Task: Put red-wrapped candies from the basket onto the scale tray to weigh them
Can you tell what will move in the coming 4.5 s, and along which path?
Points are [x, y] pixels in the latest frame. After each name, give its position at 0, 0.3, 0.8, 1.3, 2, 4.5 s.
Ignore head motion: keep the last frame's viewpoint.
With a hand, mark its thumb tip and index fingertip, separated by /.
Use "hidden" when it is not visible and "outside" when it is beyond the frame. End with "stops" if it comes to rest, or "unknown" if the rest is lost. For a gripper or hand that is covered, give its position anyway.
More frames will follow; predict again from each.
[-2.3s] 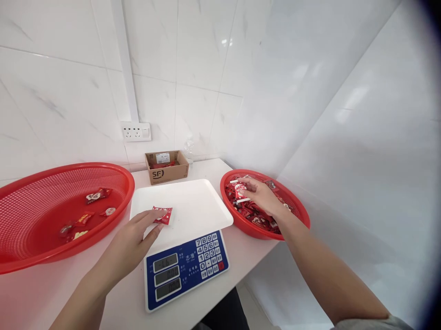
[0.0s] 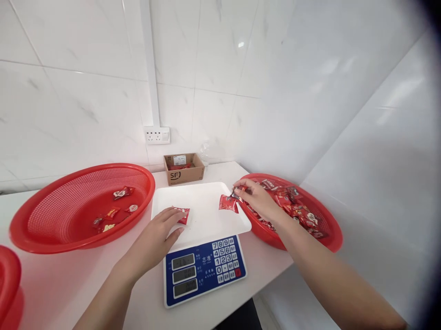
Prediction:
red candy packet with white print and white edge: [181, 215] [181, 215] [184, 215] [181, 212] [177, 208] [175, 206]
plain red candy packet: [228, 204] [216, 213] [205, 205] [192, 198] stops
left hand: [180, 227]/[186, 214] [180, 228]/[186, 215] [182, 231]/[188, 214] [182, 228]/[184, 212] [181, 224]/[181, 210] [159, 207]/[166, 205]
right hand: [235, 190]/[233, 187] [232, 202]/[221, 202] [212, 203]/[202, 202] [196, 196]/[185, 197] [201, 203]/[184, 203] unknown

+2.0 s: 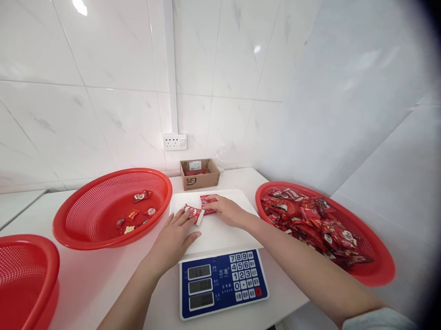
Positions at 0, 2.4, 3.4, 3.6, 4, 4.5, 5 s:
dark red and black candy packet: hidden [180, 222] [191, 229] [195, 237] [191, 245] [202, 242] [201, 236]
red candy packet with yellow lettering: hidden hidden [244, 206] [231, 218] [228, 217] stops
left hand: [198, 232]/[198, 217] [177, 213]/[184, 212] [196, 233]/[197, 227] [198, 238]/[204, 232] [194, 236]/[199, 239] [203, 237]/[208, 240] [200, 232]/[206, 238]

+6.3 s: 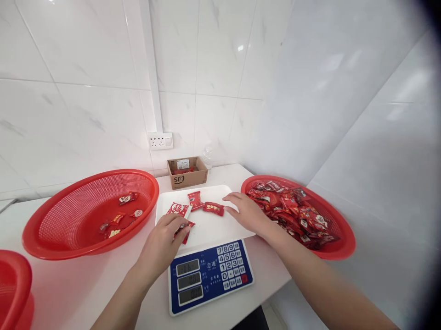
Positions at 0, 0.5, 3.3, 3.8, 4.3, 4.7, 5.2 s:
red candy packet with round white logo: hidden hidden hidden hidden [265, 207] [268, 198] [222, 229]
left hand: [187, 226]/[189, 226] [186, 224]/[185, 220] [187, 226]/[187, 224] [186, 227]/[187, 223] [187, 228]/[188, 225] [187, 227]/[188, 225] [197, 234]/[199, 231]

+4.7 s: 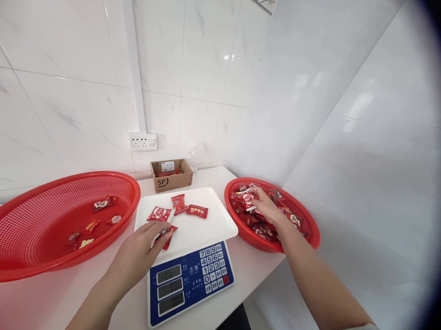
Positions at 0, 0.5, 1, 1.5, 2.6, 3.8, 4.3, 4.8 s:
red candy packet with round white logo: [249, 200] [204, 232] [190, 247] [191, 235] [187, 237] stops
left hand: [169, 232]/[171, 229] [178, 238]/[181, 235] [177, 238]/[175, 249] [171, 242]/[176, 232] [168, 245]/[176, 241] [169, 235]/[172, 230] stops
right hand: [253, 202]/[248, 193] [210, 234]/[202, 205] [194, 243]/[186, 227] [190, 246]/[184, 231] [182, 252]/[180, 233] [235, 217]/[233, 214] [233, 207]/[233, 212] [230, 211]/[232, 212]

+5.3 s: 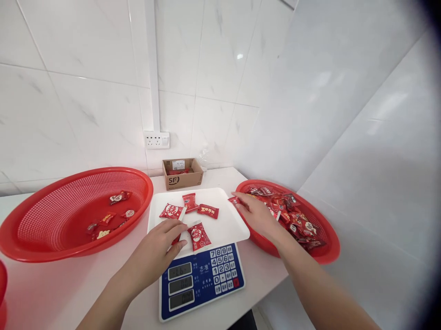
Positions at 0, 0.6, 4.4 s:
small red candy packet: [235, 201] [210, 223] [206, 221]
right hand: [238, 203]/[231, 194] [213, 227]/[206, 226] [252, 231]/[250, 232]

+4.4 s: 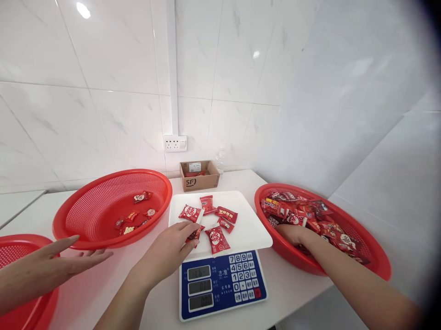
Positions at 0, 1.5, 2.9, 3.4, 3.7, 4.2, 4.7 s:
small red, white and blue candy: hidden [177, 212] [197, 221] [199, 227] [198, 213] [197, 199] [198, 205]
red and orange candy packet: hidden [215, 213] hidden hidden [206, 222] stops
left hand: [194, 238]/[202, 230] [181, 215]/[182, 211] [191, 224]/[195, 215] [197, 232]/[196, 220] [190, 226]/[189, 209] [178, 218]/[174, 201] [179, 219]/[179, 206]
right hand: [274, 239]/[272, 239] [218, 214]/[215, 212] [206, 219]/[199, 216] [200, 221]/[202, 226] [201, 204]/[202, 209] [190, 196]/[193, 196] [194, 205]/[195, 203]

